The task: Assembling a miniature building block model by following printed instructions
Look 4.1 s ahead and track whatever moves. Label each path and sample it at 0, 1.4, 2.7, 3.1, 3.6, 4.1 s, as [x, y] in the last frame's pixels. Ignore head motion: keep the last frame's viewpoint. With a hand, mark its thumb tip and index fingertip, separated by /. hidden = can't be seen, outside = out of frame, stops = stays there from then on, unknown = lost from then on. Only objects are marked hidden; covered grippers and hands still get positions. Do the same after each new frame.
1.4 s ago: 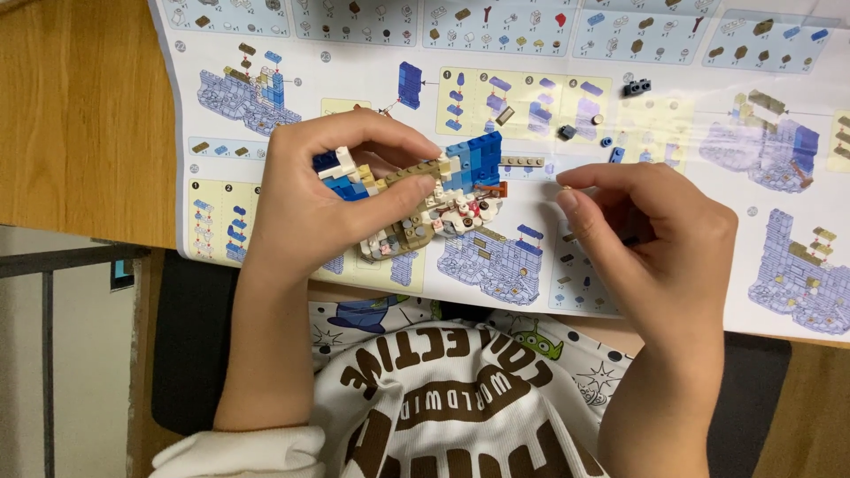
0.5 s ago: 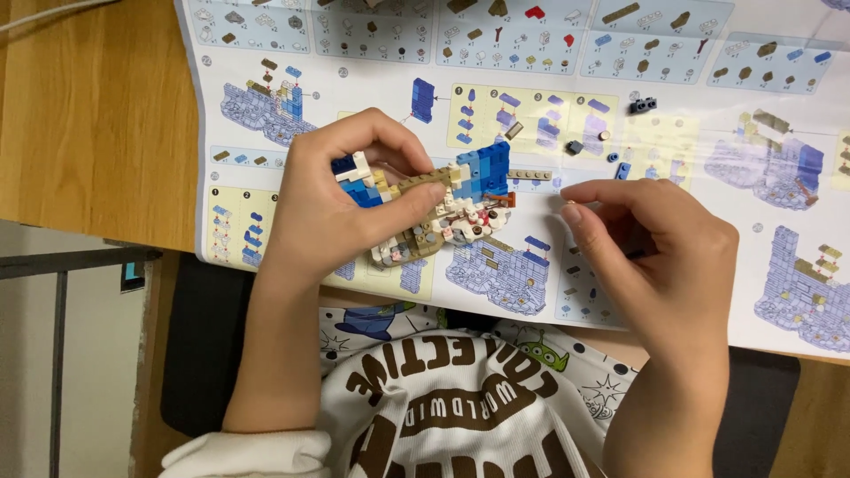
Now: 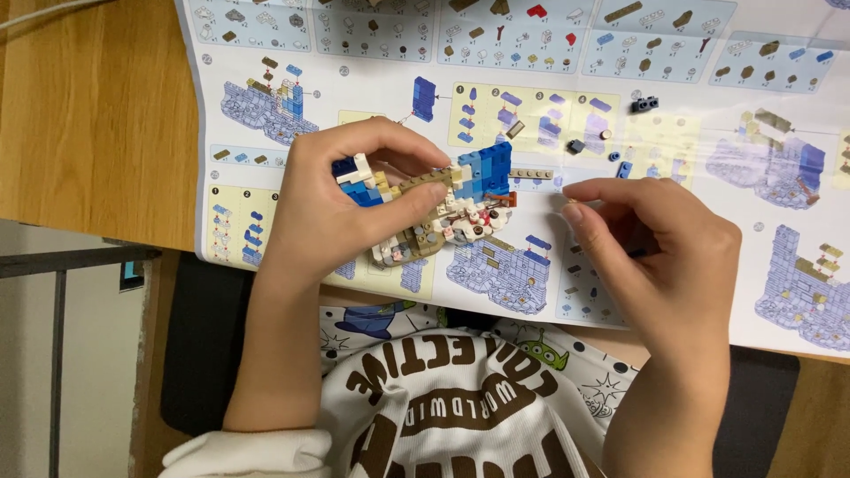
blue, tan and white block model: [428, 204] [429, 205] [439, 216] [438, 222] stops
tiny cream block piece: hidden hidden [584, 196] [467, 216] [461, 211] [456, 216]
left hand: [444, 186]/[446, 165] [444, 186]/[443, 171] [450, 204]/[456, 193] [452, 217]/[460, 201] [450, 236]/[432, 200] [450, 236]/[423, 197]
right hand: [574, 207]/[572, 195] [579, 203]/[575, 195] [583, 197]/[594, 195] [479, 220]/[486, 204] [473, 223]/[475, 204] [470, 228]/[478, 222]

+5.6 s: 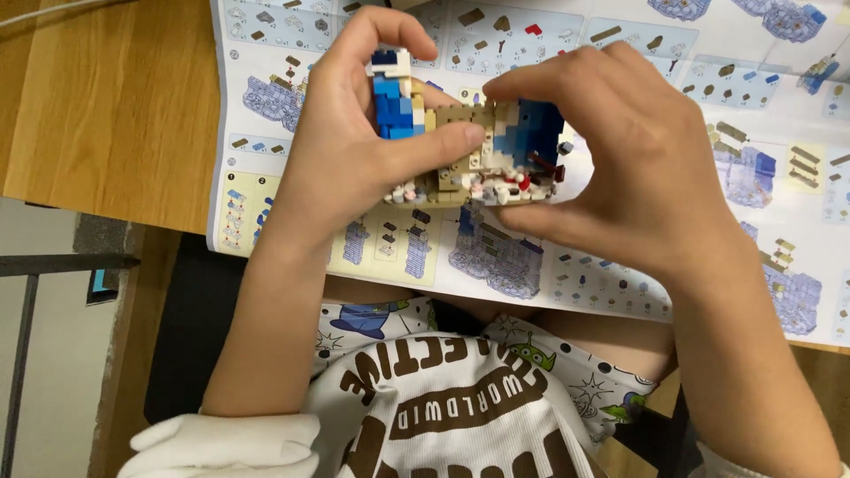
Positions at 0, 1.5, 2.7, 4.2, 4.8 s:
blue, tan and white block model: [465, 146] [416, 145] [483, 155] [483, 153] [486, 142]
long tan studded plate: hidden [538, 118] [507, 116] [496, 127] [500, 120]
left hand: [481, 136]/[428, 64] [408, 137]/[403, 111] [493, 147]/[482, 120] [478, 134]/[481, 118] [479, 133]/[484, 115]
right hand: [486, 219]/[500, 102] [544, 126]/[555, 120] [518, 122]/[523, 116] [507, 132]/[509, 125] [513, 125]/[515, 117]

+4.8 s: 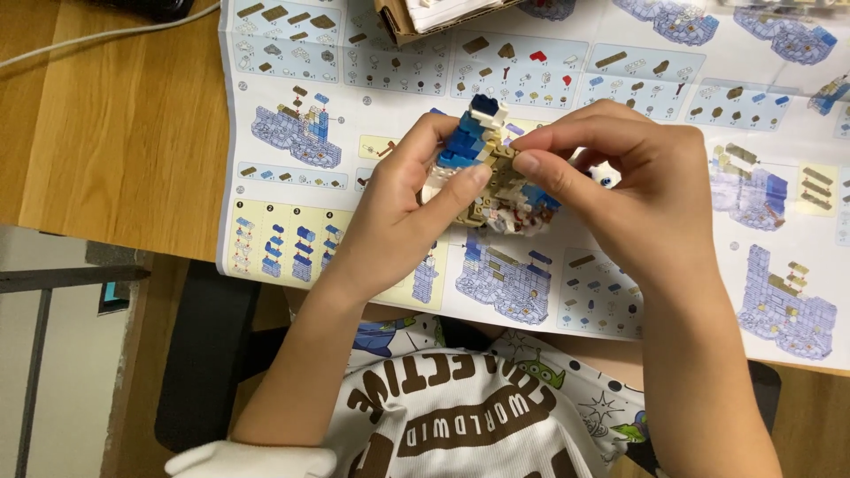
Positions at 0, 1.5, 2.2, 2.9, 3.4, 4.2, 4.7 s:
blue, tan and white block model: [491, 175] [461, 184] [477, 193] [498, 208] [502, 203] [495, 207] [502, 195]
long tan studded plate: [505, 151] [471, 178] [479, 186] [500, 180] [506, 176] [501, 180] [508, 163]
left hand: [484, 168]/[489, 147] [467, 186]/[468, 173] [473, 193]/[475, 188] [480, 206]/[465, 140] [491, 199]/[474, 126] [495, 199]/[481, 132] [488, 193]/[471, 123]
right hand: [518, 157]/[520, 148] [489, 187]/[490, 172] [499, 196]/[496, 184] [489, 278]/[506, 162] [492, 266]/[523, 174] [481, 259]/[508, 166] [489, 241]/[516, 159]

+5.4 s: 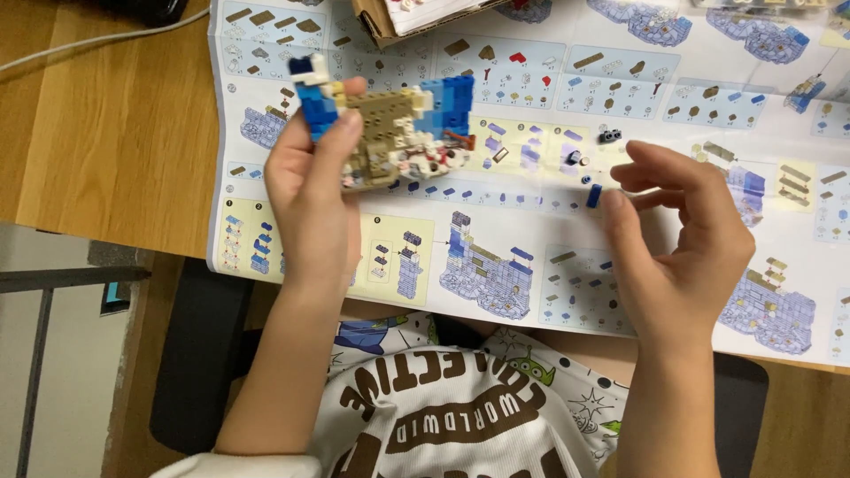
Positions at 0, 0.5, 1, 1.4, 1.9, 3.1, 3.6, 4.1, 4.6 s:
blue, tan and white block model: [385, 130] [385, 131] [406, 147] [422, 150] [433, 155] [438, 162] [439, 157] stops
long tan studded plate: [382, 97] [380, 98] [406, 117] [414, 120] [425, 126] [429, 134] [429, 128] stops
left hand: [358, 124]/[360, 94] [348, 117]/[347, 91] [375, 128]/[378, 109] [385, 135]/[387, 113] [394, 146]/[381, 90] [400, 153]/[390, 98] [397, 167]/[391, 96] [398, 160]/[371, 77] [399, 158]/[371, 78]
right hand: [616, 189]/[634, 152] [597, 192]/[586, 188] [572, 205]/[562, 206] [528, 251]/[512, 249] [527, 256]/[508, 256] [525, 256]/[508, 256] [526, 256]/[510, 256] stops

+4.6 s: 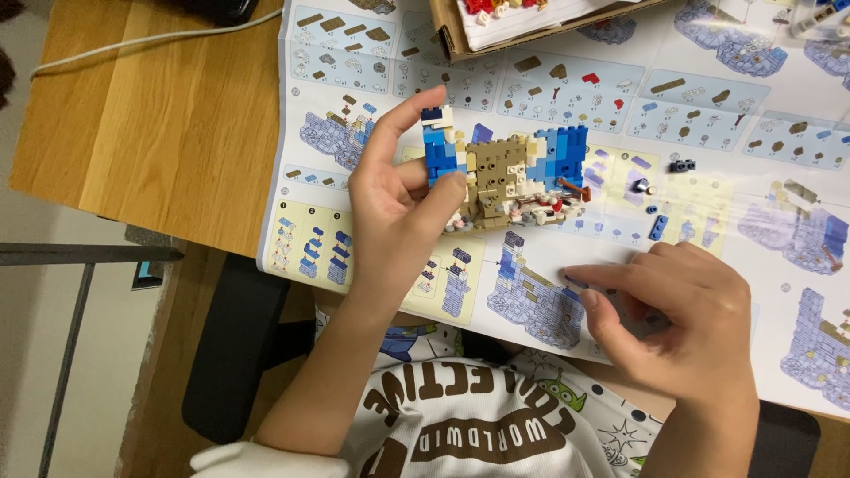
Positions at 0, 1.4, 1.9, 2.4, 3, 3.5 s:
blue, tan and white block model: [505, 173] [510, 176] [527, 203] [525, 224] [552, 268] [551, 275]
long tan studded plate: [497, 142] [508, 150] [528, 178] [536, 207] [543, 262] [531, 265]
left hand: [462, 176]/[442, 93] [482, 186]/[462, 125] [499, 201]/[477, 139] [506, 212]/[496, 154] [553, 282]/[555, 258] [562, 280]/[567, 270]
right hand: [591, 283]/[569, 282] [594, 281]/[572, 281] [631, 250]/[612, 245] [624, 253]/[612, 240] [604, 276]/[600, 264] [596, 282]/[592, 270]

